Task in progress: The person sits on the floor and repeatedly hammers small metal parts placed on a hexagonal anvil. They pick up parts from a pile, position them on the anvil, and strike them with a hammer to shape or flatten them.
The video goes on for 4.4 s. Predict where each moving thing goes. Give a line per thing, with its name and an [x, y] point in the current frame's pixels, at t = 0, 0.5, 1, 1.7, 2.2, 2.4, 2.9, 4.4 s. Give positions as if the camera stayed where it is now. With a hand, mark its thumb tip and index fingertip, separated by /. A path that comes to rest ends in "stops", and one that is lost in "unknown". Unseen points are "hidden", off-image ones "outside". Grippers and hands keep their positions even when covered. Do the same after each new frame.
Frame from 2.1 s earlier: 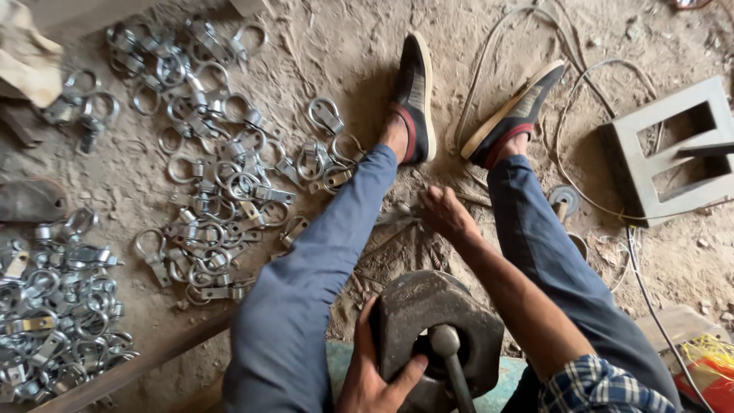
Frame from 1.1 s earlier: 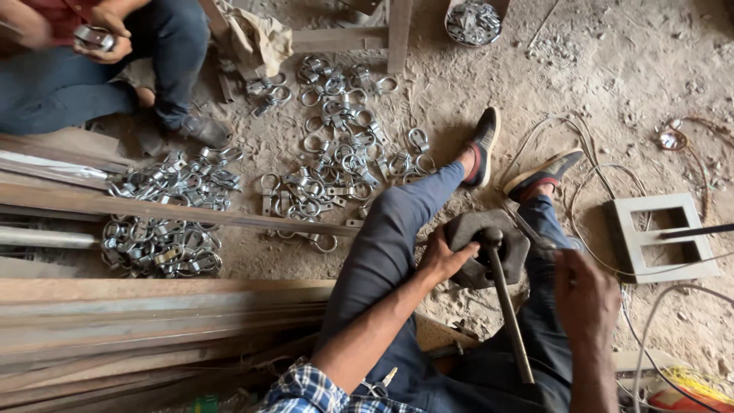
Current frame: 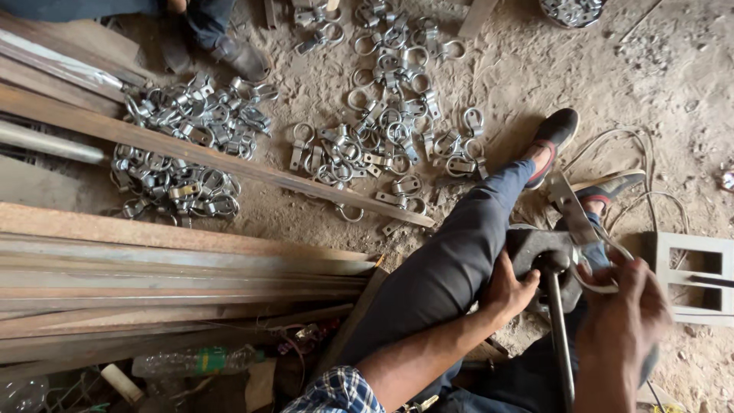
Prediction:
shiny metal ring clamp: [585, 233] [476, 176] hidden hidden hidden hidden hidden hidden
left hand: [539, 274]/[500, 241] [541, 277]/[500, 246] [541, 278]/[515, 226] [529, 256]/[517, 217] [528, 264]/[505, 262] [534, 268]/[522, 257] [532, 272]/[512, 244] [549, 264]/[529, 252]
right hand: [638, 262]/[613, 257] [533, 227]/[503, 200] [553, 339]/[593, 321] [584, 295]/[575, 288] [583, 273]/[544, 264] [587, 277]/[549, 265] [609, 285]/[556, 276] [616, 301]/[598, 290]

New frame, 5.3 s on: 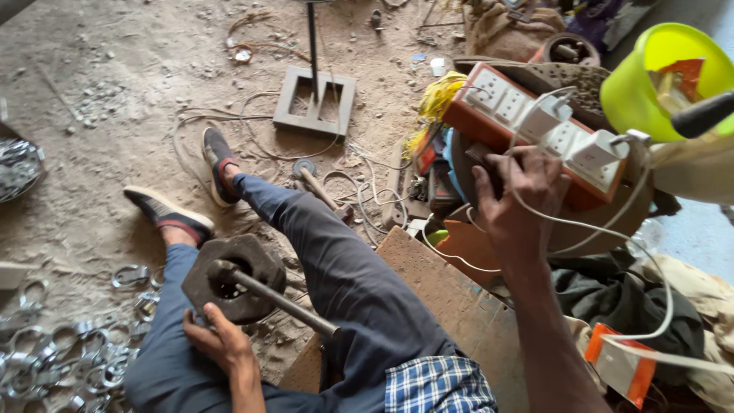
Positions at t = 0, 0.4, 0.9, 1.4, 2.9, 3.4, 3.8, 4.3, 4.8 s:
metal-handled ball-peen hammer: [275, 298] [275, 298] [275, 298] [258, 287] [275, 250] [276, 256] stops
short steel punch: hidden [472, 177] [247, 326] [233, 328] [290, 361] [199, 312] [213, 301] [215, 301] [220, 304]
left hand: [208, 305]/[188, 311] [207, 307]/[184, 311] [259, 337]/[234, 316] [234, 329]/[223, 322] [300, 373]/[291, 375] [223, 312]/[208, 303] [233, 300]/[221, 298] [233, 301]/[221, 300] [235, 303]/[227, 304]
right hand: [477, 172]/[492, 157] [473, 166]/[475, 165] [253, 317]/[257, 311] [266, 320]/[264, 305] [284, 270]/[278, 268] [282, 272]/[276, 271] stops

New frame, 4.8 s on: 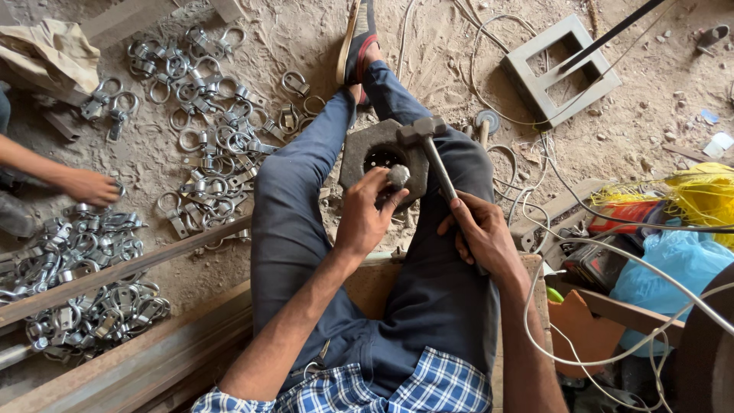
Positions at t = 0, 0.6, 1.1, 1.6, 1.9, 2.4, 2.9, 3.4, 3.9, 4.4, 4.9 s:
metal-handled ball-peen hammer: [443, 179] [444, 177] [443, 176] [446, 175] [466, 182] [439, 198] [471, 206] [471, 216] [477, 223] [467, 224] [469, 221]
short steel punch: [397, 179] [394, 165] [389, 164] [395, 166] [396, 168] [400, 168] [403, 165] [411, 183] [393, 161] [396, 158] [399, 161]
left hand: [409, 190]/[399, 183] [409, 177]/[404, 162] [406, 179]/[402, 164] [410, 178]/[401, 169] [411, 181]/[403, 172] [414, 179]/[406, 173] stops
right hand: [455, 201]/[444, 193] [457, 199]/[444, 194] [457, 196]/[445, 188] [451, 208]/[456, 187] [469, 234]/[486, 192] [459, 260]/[457, 214] [482, 276]/[491, 233] [477, 274]/[487, 229] [473, 271]/[490, 239] [466, 267]/[478, 235] [468, 268]/[480, 236]

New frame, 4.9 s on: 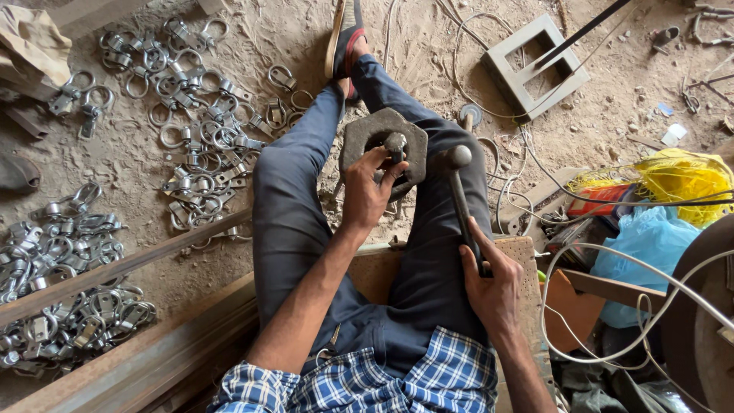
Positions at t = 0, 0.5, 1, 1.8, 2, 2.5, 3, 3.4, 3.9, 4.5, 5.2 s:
metal-handled ball-peen hammer: [462, 204] [462, 205] [461, 205] [458, 185] [448, 196] [455, 209] [460, 201] [460, 199] [459, 198] [457, 200] [444, 177]
short steel punch: [395, 149] [395, 149] [400, 156] [402, 156] [401, 159] [378, 144] [388, 148] [386, 148] [392, 152] [395, 148] [399, 160]
left hand: [409, 164]/[402, 156] [408, 166]/[403, 157] [412, 168]/[403, 161] [411, 169]/[406, 156] [412, 166]/[406, 151] [394, 157]/[387, 149] [403, 163]/[396, 151] [401, 163]/[395, 155] [405, 165]/[400, 153] [406, 162]/[400, 149] [412, 163]/[409, 144]
right hand: [463, 249]/[474, 217] [464, 248]/[473, 216] [461, 250]/[473, 220] [462, 244]/[475, 201] [455, 251]/[461, 210] [457, 253]/[469, 222] [459, 244]/[471, 214] [458, 243]/[471, 214] [458, 242]/[471, 212] [457, 243]/[469, 213] [457, 233]/[463, 193]

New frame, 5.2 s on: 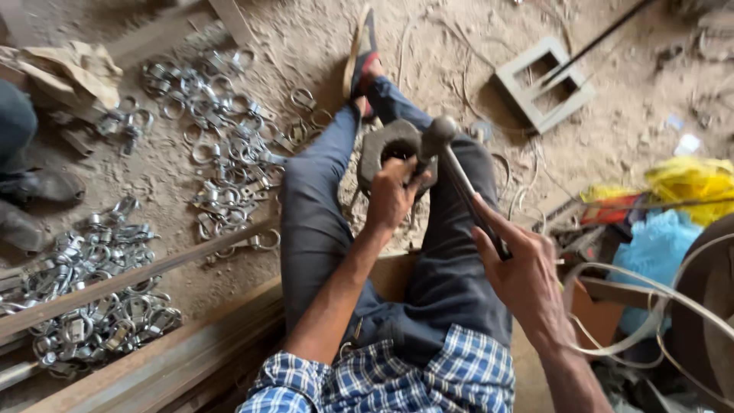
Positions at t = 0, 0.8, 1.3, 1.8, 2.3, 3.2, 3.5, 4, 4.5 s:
metal-handled ball-peen hammer: [462, 184] [486, 178] [487, 161] [486, 161] [485, 163] [434, 202] [418, 225] [438, 209] [460, 178]
short steel punch: [417, 170] [406, 150] [417, 149] [414, 148] [421, 158] [413, 168] [396, 167] [371, 165] [349, 163]
left hand: [430, 173]/[426, 155] [420, 164]/[413, 150] [431, 162]/[421, 155] [429, 164]/[420, 157] [428, 166]/[419, 156] [418, 179]/[407, 160] [417, 168]/[402, 162] [418, 174]/[402, 172] [382, 154]/[360, 167]
right hand: [476, 236]/[481, 197] [477, 248]/[488, 217] [478, 248]/[487, 217] [476, 248]/[485, 217] [476, 249]/[485, 218] [470, 240]/[479, 209] [472, 239]/[481, 209] [476, 232]/[482, 203] [451, 216]/[453, 189]

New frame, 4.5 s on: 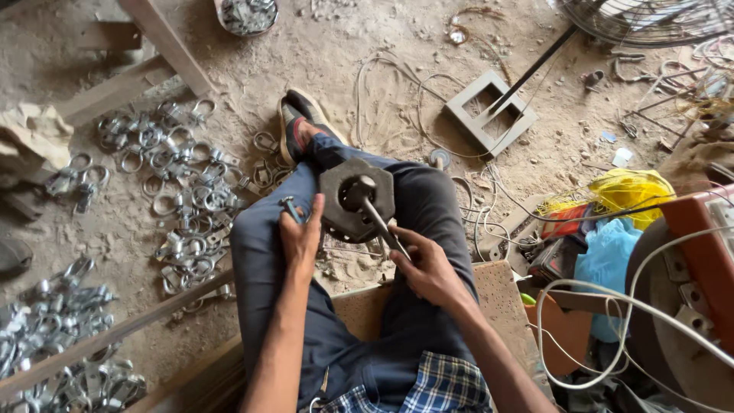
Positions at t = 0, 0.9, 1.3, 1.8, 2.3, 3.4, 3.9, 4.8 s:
metal-handled ball-peen hammer: [381, 224] [303, 272] [303, 272] [303, 272] [303, 272] [303, 272] [322, 280] [325, 278]
short steel punch: [292, 210] [307, 225] [305, 233] [302, 243] [297, 238] [305, 234] stops
left hand: [325, 198]/[305, 212] [331, 214]/[327, 221] [329, 224]/[320, 236] [325, 230]/[302, 244] [321, 227]/[317, 231] [330, 223]/[330, 234] [330, 223]/[327, 227] [332, 221]/[321, 225]
right hand: [396, 253]/[396, 226] [363, 149]/[349, 168] [360, 156]/[350, 183] [363, 168]/[358, 188] [368, 170]/[360, 186] [394, 239]/[382, 213] [360, 262]/[360, 225] [360, 231]/[358, 222]

